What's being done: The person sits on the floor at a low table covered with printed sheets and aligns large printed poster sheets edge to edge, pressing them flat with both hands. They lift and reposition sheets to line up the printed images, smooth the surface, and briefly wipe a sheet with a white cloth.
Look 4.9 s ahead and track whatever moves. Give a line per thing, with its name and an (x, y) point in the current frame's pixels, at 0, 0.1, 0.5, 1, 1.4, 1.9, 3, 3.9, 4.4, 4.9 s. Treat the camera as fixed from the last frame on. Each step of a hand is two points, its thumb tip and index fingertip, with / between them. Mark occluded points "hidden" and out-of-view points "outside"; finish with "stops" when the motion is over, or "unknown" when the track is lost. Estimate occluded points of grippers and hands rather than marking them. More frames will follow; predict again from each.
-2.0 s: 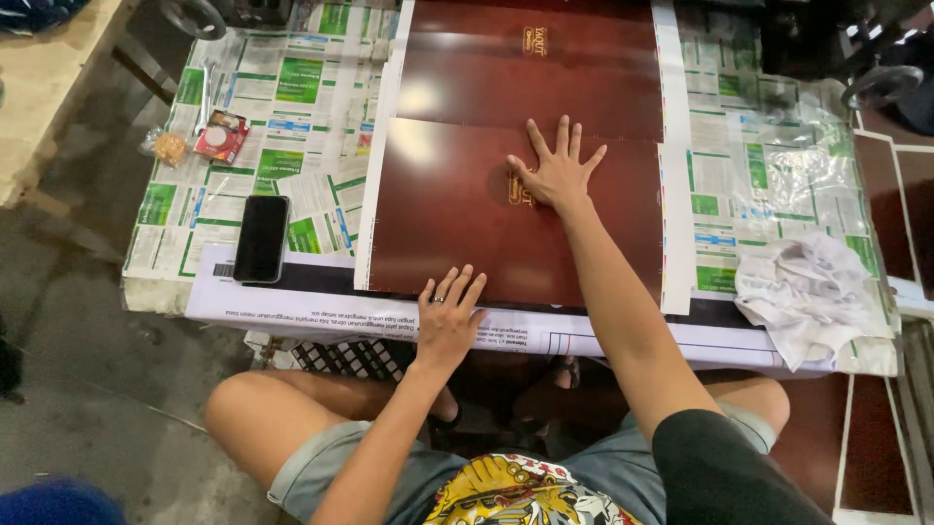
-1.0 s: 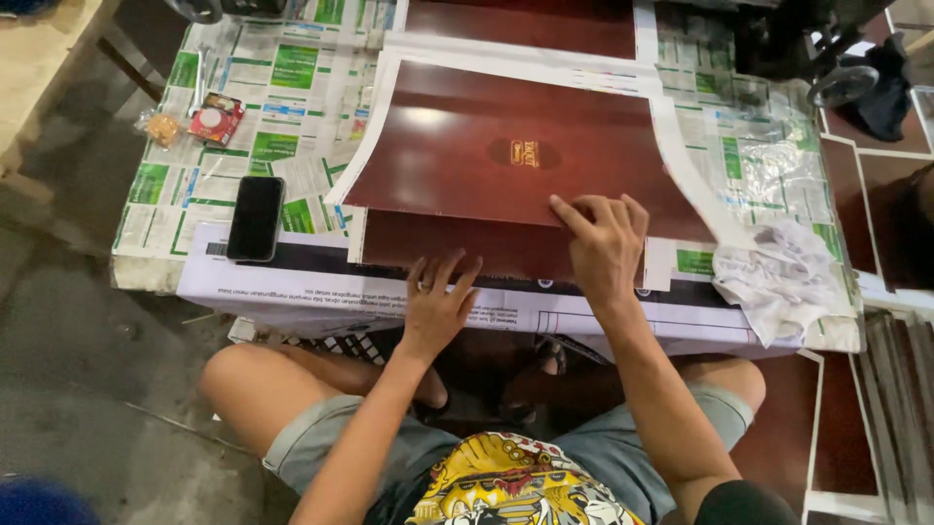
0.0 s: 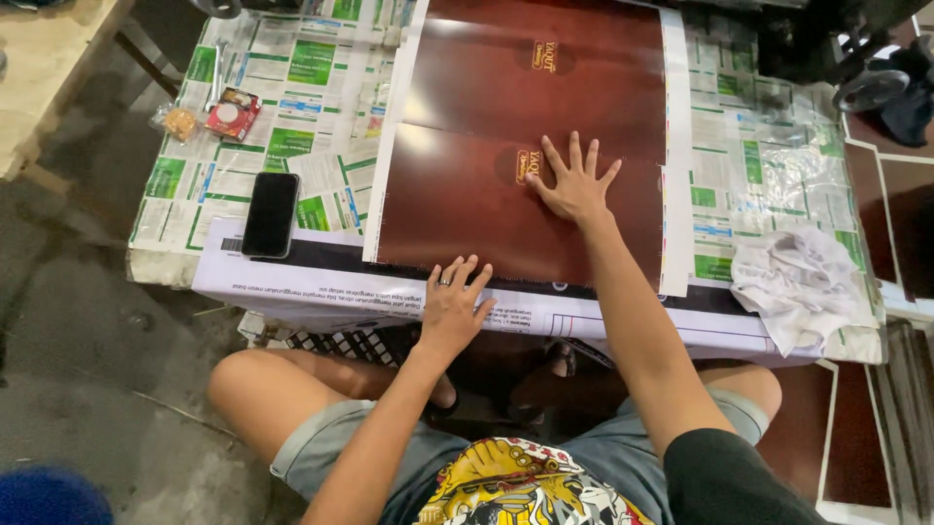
maroon printed sheet with gold logo: (541, 61) (541, 57) (539, 33) (546, 21) (546, 21) hidden hidden hidden hidden hidden
maroon printed sheet with gold logo: (517, 201) (517, 201) (517, 201) (517, 201) (572, 168) (564, 180) (560, 103) (529, 77) (541, 27) hidden
left hand: (492, 300)/(488, 266) (492, 300)/(488, 266) (489, 298)/(487, 265) (480, 279)/(481, 250) (481, 265)/(478, 249) (485, 270)/(478, 259) (506, 296)/(500, 266) unknown
right hand: (527, 179)/(546, 138) (526, 172)/(546, 133) (524, 145)/(545, 106) (516, 176)/(538, 135) (550, 282)/(542, 233) (568, 283)/(550, 239) (536, 235)/(557, 191) (528, 130)/(550, 91) (542, 178)/(561, 138) (532, 277)/(552, 220)

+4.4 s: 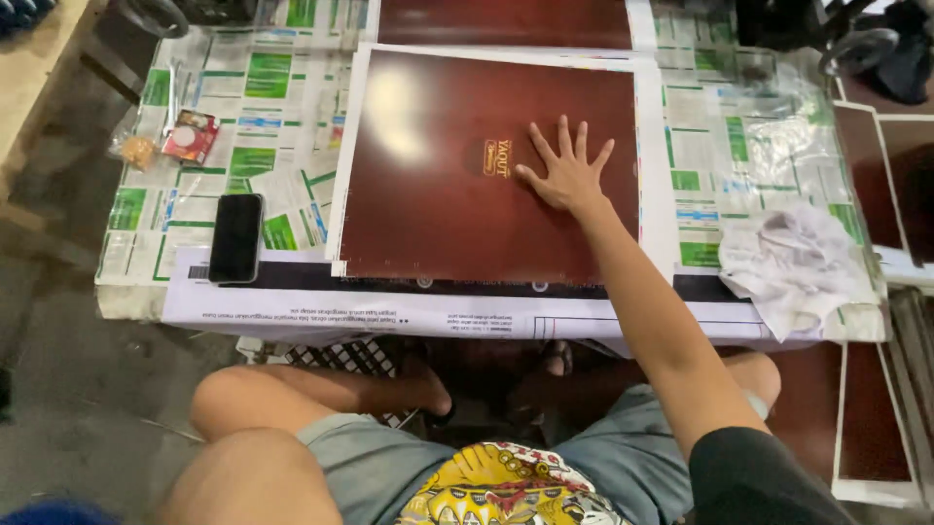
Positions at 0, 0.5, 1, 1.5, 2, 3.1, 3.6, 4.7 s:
maroon printed sheet with gold logo: (496, 160) (496, 160) (502, 180) (514, 132) (518, 70) (522, 9) (522, 9) hidden
maroon printed sheet with gold logo: hidden hidden hidden (506, 260) (506, 260) (510, 175) (529, 136) (525, 64)
right hand: (519, 175)/(536, 132) (514, 277)/(529, 217) (537, 295)/(527, 250) (525, 267)/(537, 224) (518, 188)/(538, 143) (509, 283)/(522, 223) (554, 231)/(540, 209) (518, 176)/(540, 133)

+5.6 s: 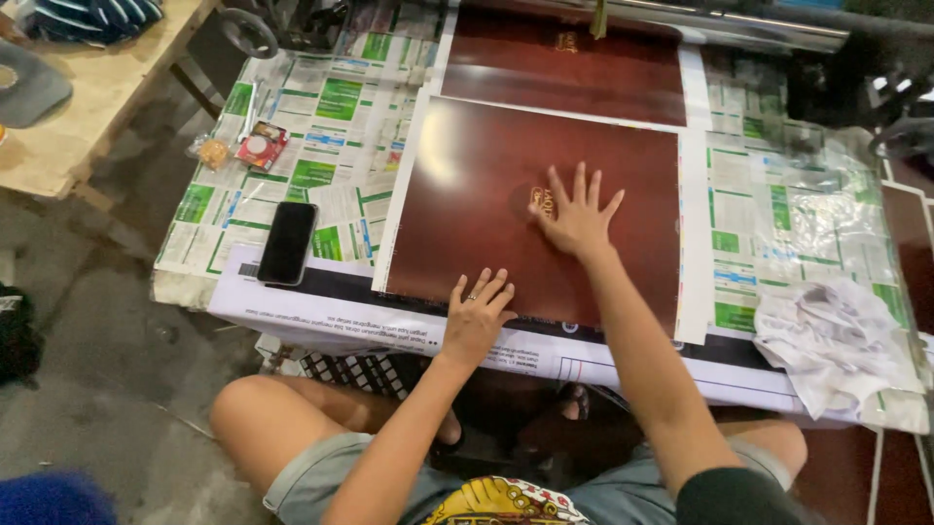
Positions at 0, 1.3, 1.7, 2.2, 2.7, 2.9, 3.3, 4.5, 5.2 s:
maroon printed sheet with gold logo: (540, 207) (568, 109) (569, 85) (565, 64) (583, 75) (583, 75) hidden hidden hidden
maroon printed sheet with gold logo: hidden (526, 239) (526, 239) (526, 239) (555, 232) (569, 233) (561, 203) (559, 60) (587, 73)
maroon printed sheet with gold logo: hidden hidden hidden hidden hidden (540, 306) (540, 306) (540, 306) (559, 222)
left hand: (514, 314)/(510, 286) (527, 338)/(517, 295) (526, 335)/(518, 296) (512, 318)/(510, 283) (518, 312)/(516, 289) (523, 307)/(525, 289) (524, 334)/(514, 296) (514, 317)/(507, 286) (521, 310)/(519, 297)
right hand: (530, 205)/(553, 167) (543, 218)/(571, 180) (545, 189)/(574, 151) (547, 159)/(575, 122) (541, 324)/(557, 272) (609, 281)/(577, 258) (536, 299)/(557, 256) (541, 156)/(566, 119) (556, 332)/(552, 289)

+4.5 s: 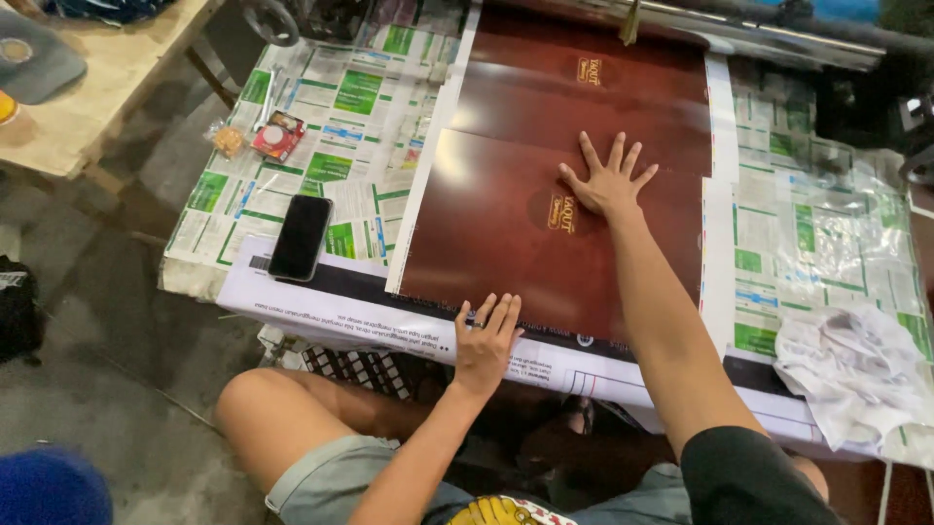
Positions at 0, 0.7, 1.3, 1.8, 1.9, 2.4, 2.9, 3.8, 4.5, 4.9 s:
maroon printed sheet with gold logo: (588, 76) (619, 91) (619, 91) hidden hidden hidden hidden hidden hidden hidden
maroon printed sheet with gold logo: (556, 223) (571, 227) (584, 177) (599, 122) (599, 116) (600, 91) (604, 75) (627, 65) hidden hidden
maroon printed sheet with gold logo: hidden hidden (561, 317) (561, 317) (561, 317) (561, 317) (561, 317) (636, 234) (604, 136) (600, 92)
left hand: (521, 330)/(517, 299) (530, 324)/(528, 310) (539, 356)/(536, 318) (538, 357)/(534, 320) (536, 357)/(534, 321) (534, 353)/(531, 319) (528, 348)/(531, 321) (540, 338)/(543, 304) (542, 355)/(537, 311) (540, 347)/(535, 307)
right hand: (559, 170)/(586, 135) (562, 348)/(562, 305) (545, 308)/(571, 264) (557, 232)/(584, 194) (557, 222)/(585, 185) (557, 195)/(587, 158) (559, 185)/(590, 147) (605, 302)/(603, 274) (570, 239)/(589, 199) (576, 196)/(595, 159)

